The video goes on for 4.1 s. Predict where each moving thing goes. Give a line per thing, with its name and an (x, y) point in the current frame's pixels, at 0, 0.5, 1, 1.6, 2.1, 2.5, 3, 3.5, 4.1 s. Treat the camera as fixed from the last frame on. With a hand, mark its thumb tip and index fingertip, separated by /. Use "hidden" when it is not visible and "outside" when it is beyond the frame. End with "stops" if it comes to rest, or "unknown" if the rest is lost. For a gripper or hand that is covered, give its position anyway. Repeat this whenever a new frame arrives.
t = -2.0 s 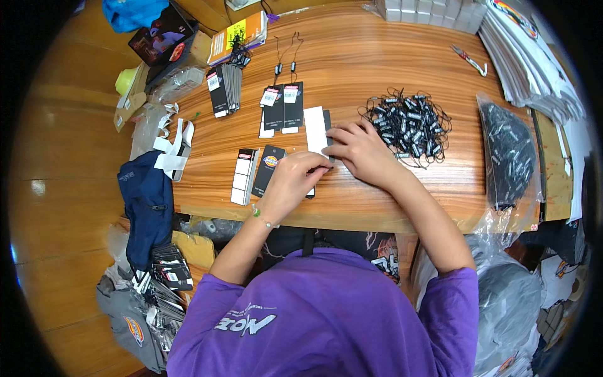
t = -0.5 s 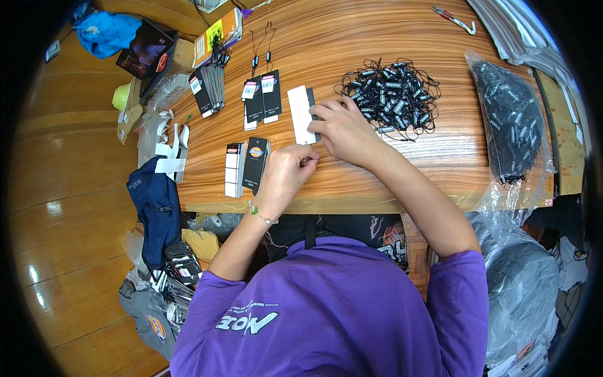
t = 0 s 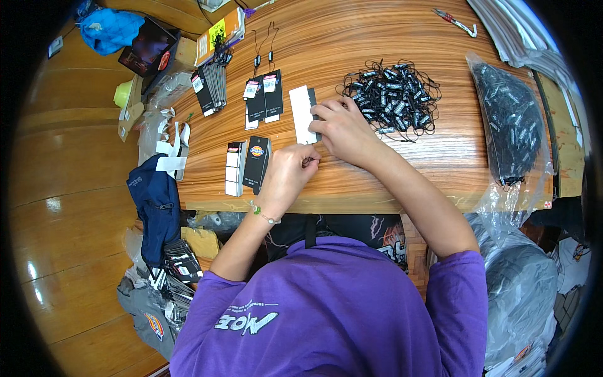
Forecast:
black and white hang tag set with cord: (303, 115) (303, 114) (302, 118) (266, 136) (225, 125) (249, 100) (267, 99) (254, 97) (254, 97)
left hand: (314, 161)/(315, 157) (314, 161)/(315, 157) (295, 139)/(295, 127) (292, 116)/(273, 89) (253, 94)/(255, 82) (269, 76)/(272, 68) (259, 87)/(255, 74) (241, 153)/(236, 132) (262, 162)/(256, 135)
right hand: (324, 133)/(317, 130) (325, 134)/(318, 130) (322, 130)/(306, 118) (294, 81)/(280, 93) (257, 38)/(250, 46) outside/(251, 1) (275, 26)/(273, 30) (282, 18)/(286, 19) (298, 170)/(289, 151)

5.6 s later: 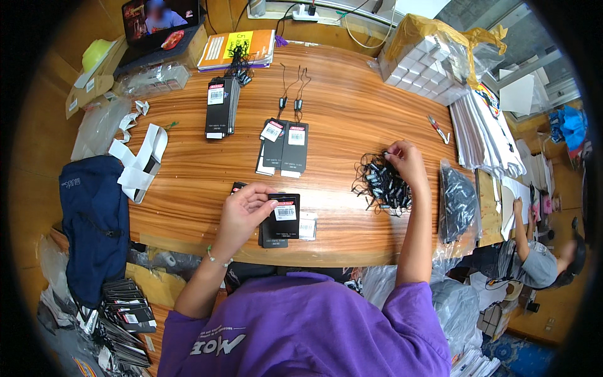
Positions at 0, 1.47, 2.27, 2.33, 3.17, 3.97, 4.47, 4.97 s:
black hang tag set with barcode label: (284, 216) (307, 192) (305, 187) (306, 186) (309, 189) (312, 198) (316, 202) (320, 206)
long white label tag: (233, 219) (233, 219) (233, 219) (233, 219) (233, 219) (233, 219) (236, 214) (284, 192)
black cord with plastic seal: (386, 156) (345, 168) (335, 183) (336, 183) (335, 181) (318, 188) (321, 183) (324, 178)
left hand: (275, 204)/(274, 193) (305, 182)/(310, 172) (303, 174)/(302, 165) (303, 174)/(302, 166) (310, 179)/(311, 171) (306, 187)/(310, 169) (241, 205)/(240, 177) (291, 181)/(287, 165)
right hand: (388, 157)/(392, 153) (405, 154)/(406, 148) (323, 177)/(326, 175) (323, 176)/(325, 175) (321, 174)/(327, 171) (400, 145)/(394, 143) (397, 152)/(401, 140) (330, 175)/(333, 172)

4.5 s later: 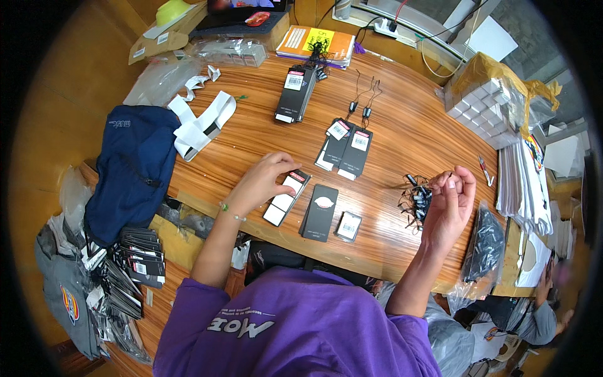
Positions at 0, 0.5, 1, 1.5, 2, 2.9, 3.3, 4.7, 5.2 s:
black hang tag set with barcode label: (374, 204) (376, 208) (375, 210) (375, 209) (382, 199) (362, 183) (366, 189) (367, 193) (359, 195)
long white label tag: (286, 197) (349, 186) (372, 193) (379, 186) (358, 167) hidden hidden hidden hidden
black cord with plastic seal: (382, 188) (385, 184) (391, 184) (398, 185) (406, 185) (381, 178) (370, 175) (372, 174) (374, 180)
left hand: (292, 191)/(299, 164) (354, 179)/(353, 163) (377, 188)/(376, 175) (379, 191)/(380, 182) (375, 195)/(384, 189) (373, 178)/(374, 162) (366, 175)/(367, 160) (365, 178)/(371, 166) (366, 180)/(376, 175)
right hand: (452, 178)/(458, 169) (390, 183)/(394, 181) (391, 182)/(397, 182) (391, 180)/(397, 178) (440, 174)/(434, 174) (413, 152)/(408, 147) (448, 158)/(444, 152) (385, 183)/(392, 166) (381, 185)/(390, 174)

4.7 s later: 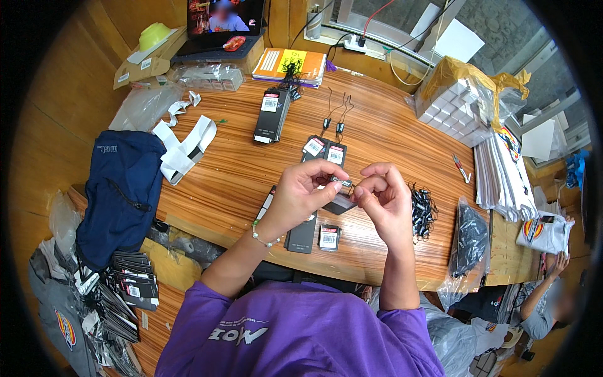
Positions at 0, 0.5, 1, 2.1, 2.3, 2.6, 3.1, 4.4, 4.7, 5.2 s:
black hang tag set with barcode label: (341, 201) (333, 203) (333, 212) (313, 156) stops
black hang tag set with barcode label: (301, 234) (301, 234) (301, 234) (301, 234) (301, 234) (301, 234) (301, 234) (300, 223) (314, 237) (319, 226)
black cord with plastic seal: (345, 184) (347, 189) (347, 180) (337, 113) (335, 116) (329, 123) stops
left hand: (339, 188)/(344, 177) (340, 190)/(349, 185) (339, 180)/(347, 170) (312, 143)/(311, 131) (311, 145)/(309, 133) (308, 149)/(301, 129) (288, 195)/(287, 175) (302, 215)/(306, 198) (317, 228)/(322, 209) (321, 216)/(326, 202)
right hand: (358, 191)/(363, 174) (354, 193)/(362, 182) (352, 185)/(341, 187) (354, 73)/(344, 82) (349, 75)/(341, 83) (340, 87)/(335, 93) (350, 89)/(351, 88) (333, 235)/(333, 230) (331, 227)/(336, 212) (406, 190)/(407, 189)

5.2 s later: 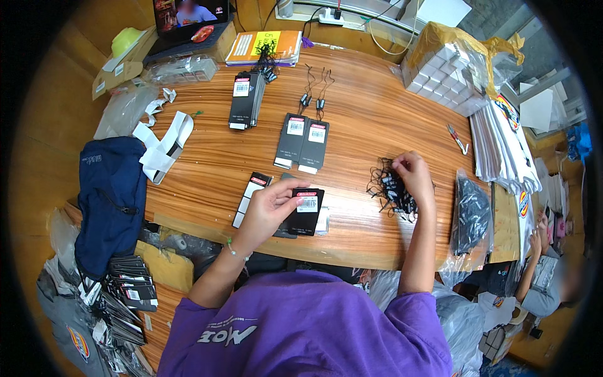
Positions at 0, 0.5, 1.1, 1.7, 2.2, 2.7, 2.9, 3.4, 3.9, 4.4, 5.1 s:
black hang tag set with barcode label: (303, 211) (311, 221) (355, 214) (334, 215) (325, 170) (323, 172) (325, 173) (331, 172) (336, 170) (344, 174) (326, 167)
black cord with plastic seal: (397, 168) (423, 162) (370, 183) (377, 180) (382, 177) hidden hidden hidden hidden hidden hidden
left hand: (303, 200)/(307, 185) (314, 211)/(322, 200) (354, 204)/(358, 198) (339, 204)/(343, 196) (323, 168)/(324, 156) (322, 167)/(324, 156) (323, 170)/(326, 159) (325, 177)/(327, 169) (330, 179)/(331, 168) (333, 182)/(336, 171) (332, 191)/(339, 186)
right hand: (397, 164)/(399, 163) (423, 156)/(425, 149) (376, 176)/(379, 164) (442, 147)/(444, 140) (396, 159)/(396, 157) (338, 172)/(342, 172) (338, 171)/(341, 172) (339, 169)/(336, 173) (341, 172)/(346, 172) (344, 174)/(349, 160) (365, 165)/(362, 167)

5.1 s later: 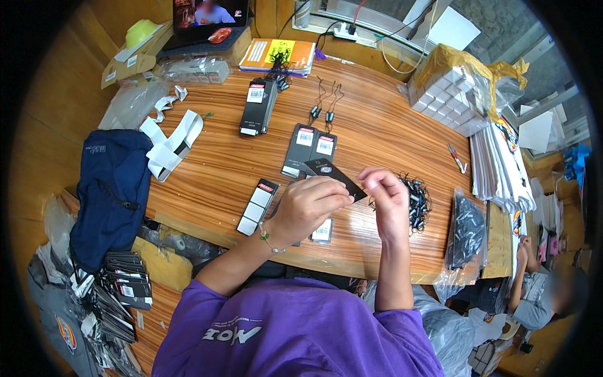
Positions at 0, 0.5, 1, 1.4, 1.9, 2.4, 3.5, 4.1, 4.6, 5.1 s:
black hang tag set with barcode label: (335, 179) (362, 206) (354, 198) (321, 209) (331, 203) (338, 202) (359, 202) (347, 209) (334, 205) (320, 211)
long white label tag: (257, 206) (257, 206) (255, 207) (308, 194) (319, 185) (308, 164) hidden hidden hidden hidden
black cord with plastic seal: hidden (375, 216) (377, 198) hidden hidden hidden (346, 187) (344, 179) (344, 185) (345, 192)
left hand: (339, 202)/(347, 198) (283, 188)/(288, 160) (265, 195)/(265, 177) (314, 190)/(315, 180) (324, 188)/(328, 175) (337, 188)/(345, 181) (350, 194)/(346, 179) (340, 179)/(334, 175) (339, 182)/(335, 181) (340, 187)/(338, 188)
right hand: (372, 179)/(369, 181) (419, 175)/(418, 167) (391, 178)/(397, 169) (332, 187)/(341, 178) (342, 184)/(350, 175) (356, 173)/(353, 158) (416, 157)/(410, 154) (361, 183)/(363, 169) (347, 191)/(356, 174) (344, 193)/(351, 181)

